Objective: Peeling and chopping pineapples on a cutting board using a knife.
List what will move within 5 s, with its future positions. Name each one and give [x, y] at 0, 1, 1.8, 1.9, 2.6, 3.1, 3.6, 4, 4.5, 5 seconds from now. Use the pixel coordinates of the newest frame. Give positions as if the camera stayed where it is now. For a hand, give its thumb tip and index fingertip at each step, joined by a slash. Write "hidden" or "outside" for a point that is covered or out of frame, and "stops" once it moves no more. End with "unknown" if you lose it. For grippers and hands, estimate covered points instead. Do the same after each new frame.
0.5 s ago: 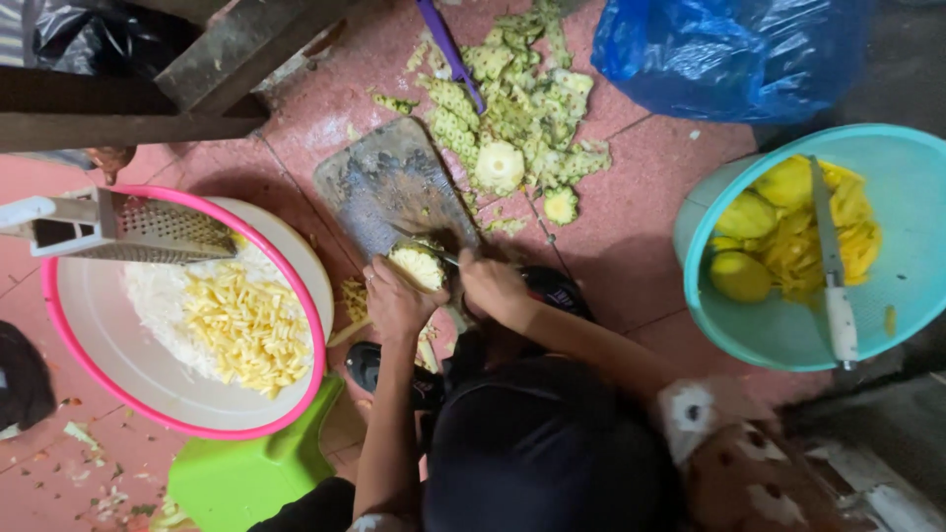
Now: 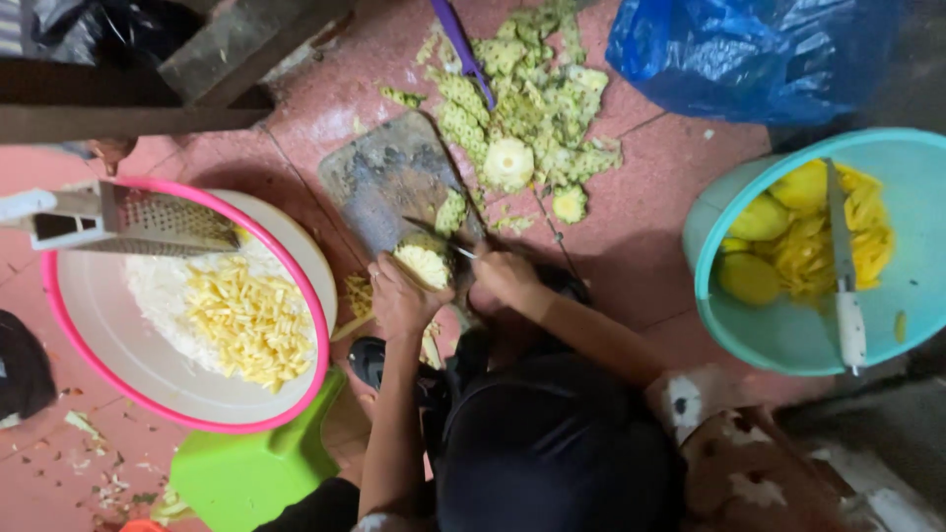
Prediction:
steel-bladed kitchen knife: [445, 241] [427, 241] [427, 231] [438, 240] [445, 240] [457, 242] [479, 249] [469, 239] [460, 255] [453, 266]
left hand: [448, 292]/[386, 254] [464, 280]/[381, 247] [462, 287]/[390, 245] [463, 286]/[386, 244] [461, 284]/[391, 246] [467, 284]/[397, 249] [467, 285]/[393, 250] [449, 305]/[396, 242] [470, 294]/[390, 256] [466, 293]/[393, 257]
right hand: [485, 268]/[489, 254] [484, 260]/[482, 256] [473, 256]/[475, 256] [490, 260]/[487, 260] [492, 256]/[488, 247] [496, 261]/[505, 252] [509, 259]/[516, 259] [500, 257]/[498, 256] [506, 286]/[514, 273] [500, 292]/[505, 285]

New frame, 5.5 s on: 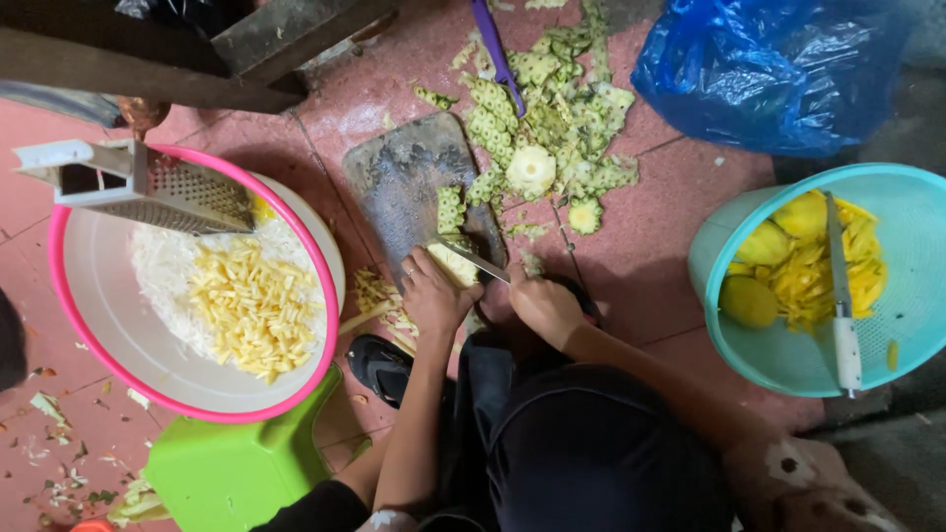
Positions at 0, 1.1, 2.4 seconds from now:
steel-bladed kitchen knife: [477, 262] [467, 247] [455, 251]
right hand: [511, 288]/[522, 280] [501, 267]/[506, 257] [490, 276]/[497, 268]

